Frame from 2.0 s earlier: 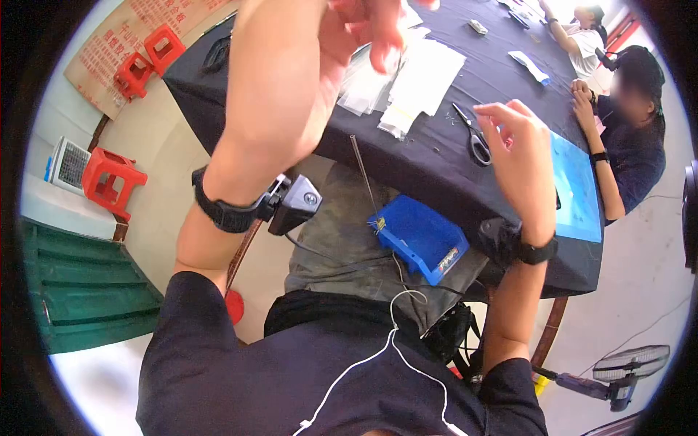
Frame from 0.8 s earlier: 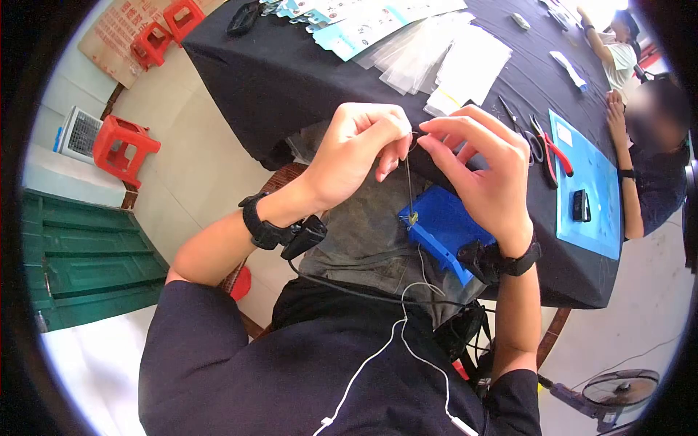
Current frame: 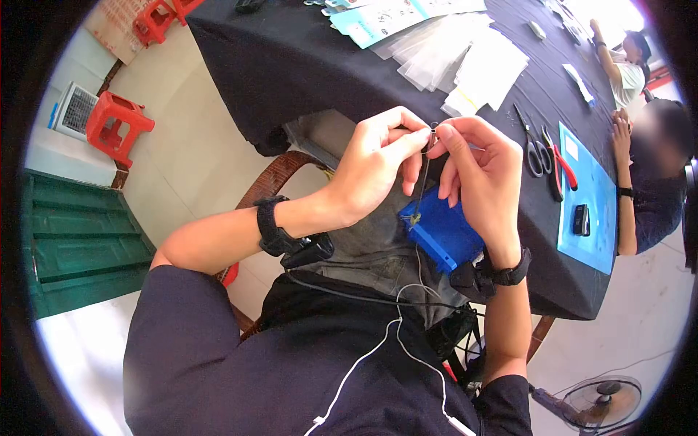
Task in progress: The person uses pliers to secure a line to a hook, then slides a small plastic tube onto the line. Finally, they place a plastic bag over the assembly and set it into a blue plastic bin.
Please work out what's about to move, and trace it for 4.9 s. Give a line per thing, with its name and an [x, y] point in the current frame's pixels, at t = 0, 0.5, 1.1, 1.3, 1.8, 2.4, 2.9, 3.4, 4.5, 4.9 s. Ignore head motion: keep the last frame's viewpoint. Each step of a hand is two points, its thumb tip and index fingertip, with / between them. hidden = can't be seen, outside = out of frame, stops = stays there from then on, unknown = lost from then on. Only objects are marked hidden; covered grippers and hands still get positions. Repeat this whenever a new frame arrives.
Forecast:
thin fishing line with hook: [432, 131] [431, 132] [425, 143] [426, 147] [422, 161] [414, 135] [415, 134] [414, 132] [419, 144] [417, 138]
left hand: [425, 129]/[428, 142] [424, 128]/[425, 145] [417, 139]/[428, 136] [420, 148]/[425, 139] [418, 161]/[422, 145] [415, 163]/[425, 147] [414, 164]/[423, 153] [409, 160]/[400, 156] [406, 144]/[411, 150] [413, 148]/[413, 153]
right hand: [444, 133]/[435, 137] [443, 131]/[435, 135] [435, 148]/[433, 150] [435, 153]/[436, 156] [439, 197]/[436, 189] [427, 200]/[429, 192] [418, 196]/[422, 199] [414, 204]/[421, 195] [441, 159]/[440, 154] [448, 130]/[434, 121]

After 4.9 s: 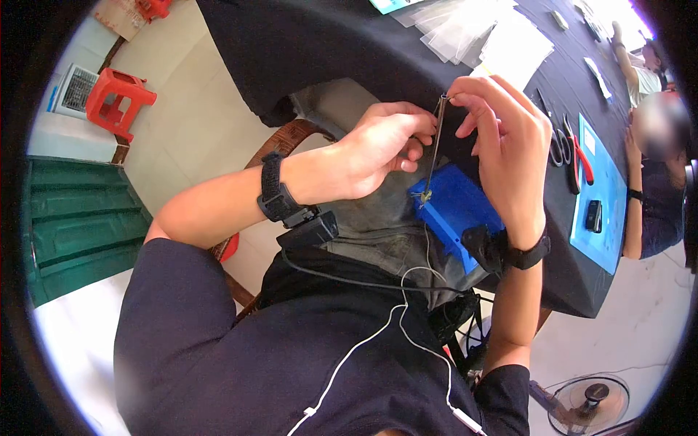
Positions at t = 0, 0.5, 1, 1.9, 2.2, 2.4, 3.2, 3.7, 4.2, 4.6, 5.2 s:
clear plastic sleeve bag: hidden hidden hidden hidden hidden hidden [519, 69] [522, 60] [531, 62] [531, 56] [483, 71]
left hand: [433, 121]/[433, 127] [435, 130]/[435, 132] [436, 131]/[433, 133] [424, 131]/[431, 134] [425, 132]/[433, 139] [426, 134]/[434, 140] [428, 136]/[437, 143] [427, 139]/[436, 145] [427, 138]/[436, 141] [425, 137]/[435, 141] [429, 133]/[427, 129]
right hand: [477, 105]/[461, 93] [471, 105]/[455, 92] [470, 110]/[450, 95] [547, 86]/[545, 78] [535, 73]/[533, 69] [530, 65]/[536, 54] [537, 60]/[533, 51] [526, 55]/[536, 46] [557, 68]/[552, 60] [562, 65]/[555, 52] [487, 101]/[474, 86]

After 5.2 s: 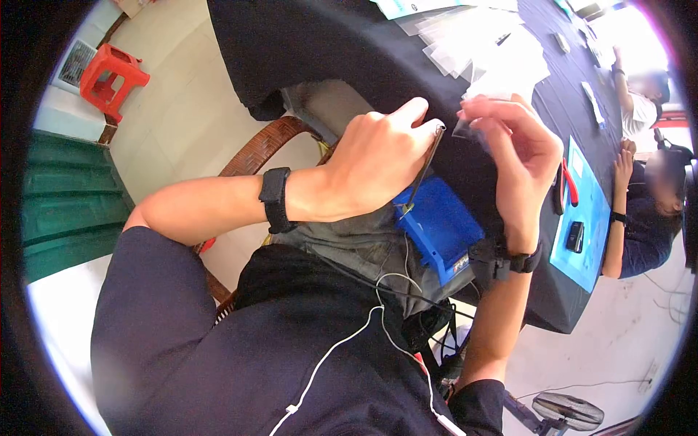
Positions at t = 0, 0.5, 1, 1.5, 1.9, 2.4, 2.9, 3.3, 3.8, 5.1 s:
clear plastic sleeve bag: [483, 89] [442, 85] [467, 93] [466, 94] [458, 99] [442, 96] [450, 102] [467, 106] [456, 100] [454, 99]
thin fishing line with hook: [440, 129] [439, 131] [438, 133] [438, 134] [437, 134] [433, 131] [428, 127] stops
left hand: [421, 145]/[419, 141] [415, 150]/[417, 140] [419, 151]/[408, 150] [418, 152]/[410, 151] [415, 151]/[411, 149] [426, 149]/[417, 146] [407, 141]/[408, 142] [404, 144]/[414, 148] stops
right hand: [484, 119]/[473, 104] [443, 150]/[438, 132] [467, 118]/[472, 89] [463, 120]/[473, 91] [457, 125]/[461, 97] [435, 147]/[439, 103] [438, 151]/[441, 119] [464, 119]/[481, 89] [453, 111]/[471, 82] [453, 111]/[462, 85]

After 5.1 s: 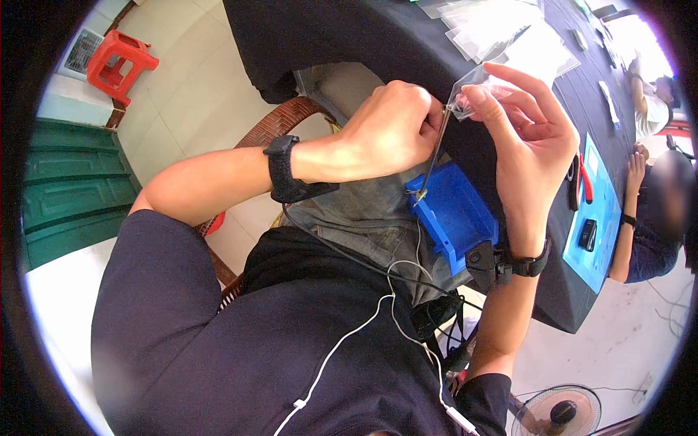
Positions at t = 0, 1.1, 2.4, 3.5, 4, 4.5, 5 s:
clear plastic sleeve bag: [478, 81] [454, 70] [457, 67] [421, 140] [420, 149] [422, 149] [429, 121]
thin fishing line with hook: [446, 111] hidden hidden [435, 106] [435, 115] [443, 115] [447, 93]
left hand: [423, 128]/[430, 130] [408, 124]/[412, 120] [376, 1]/[396, 8] [417, 110]/[436, 78] [422, 120]/[442, 91] [429, 121]/[439, 92] [433, 84]/[432, 53]
right hand: [477, 93]/[486, 67] [436, 125]/[441, 82] [431, 132]/[477, 104] [412, 187]/[416, 174] [413, 192]/[414, 175] [414, 191]/[415, 176] [417, 185]/[417, 158]

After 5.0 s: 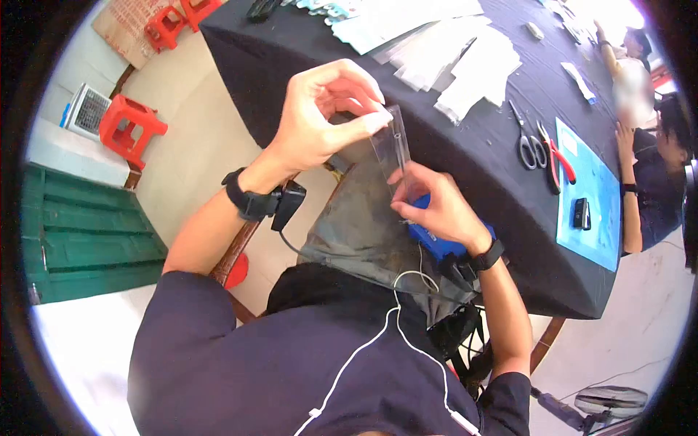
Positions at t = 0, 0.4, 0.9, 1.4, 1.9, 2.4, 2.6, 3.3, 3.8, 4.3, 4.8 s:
clear plastic sleeve bag: [392, 150] [413, 91] [424, 58] [436, 59] [442, 52] hidden hidden hidden hidden hidden hidden
blue plastic bin with metal rod: [447, 231] [447, 231] [447, 231] [447, 231] [447, 231] [452, 230] [453, 230] [441, 247] [457, 239] [459, 238] [447, 234]
left hand: [381, 121]/[374, 99] outside [454, 7]/[462, 6] [443, 57]/[439, 42] outside/[465, 1] [413, 127]/[419, 105] [406, 146]/[406, 133] [421, 248]/[425, 241] [475, 199]/[479, 195] [469, 255]/[482, 246] [454, 226]/[512, 200]
right hand: [400, 206]/[396, 184] [403, 196]/[398, 163] [424, 186]/[423, 162] [426, 188]/[432, 172] [499, 137]/[496, 136] [545, 132]/[545, 132] [556, 131]/[555, 131] [565, 144]/[564, 139] [619, 175]/[619, 178] [595, 190]/[596, 176] [597, 187]/[601, 180]

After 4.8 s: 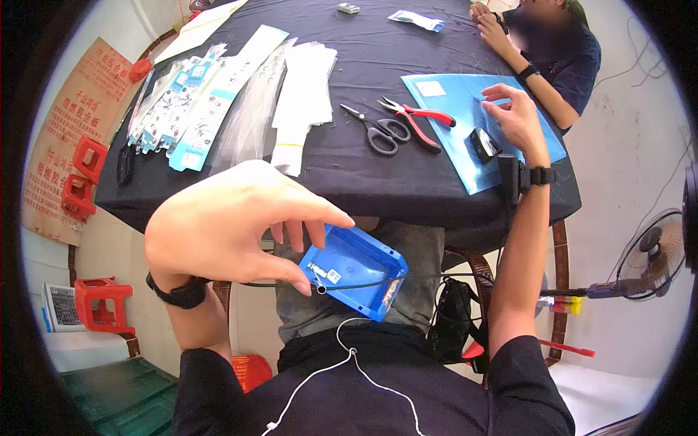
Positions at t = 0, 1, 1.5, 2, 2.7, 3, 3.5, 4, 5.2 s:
left hand: [305, 290]/[349, 227] [285, 269]/[329, 192] [285, 265]/[328, 192] [285, 261]/[321, 188] [288, 262]/[324, 183] [293, 258]/[320, 186] [292, 227]/[318, 166] [288, 169]/[300, 96] [186, 348]/[236, 210]
right hand: [484, 105]/[484, 95] [485, 97]/[485, 99] [480, 92]/[484, 101] [471, 99]/[476, 99] [469, 100]/[475, 102] [470, 97]/[474, 99] [472, 93]/[476, 85] [416, 145]/[415, 99] [396, 90]/[409, 59]

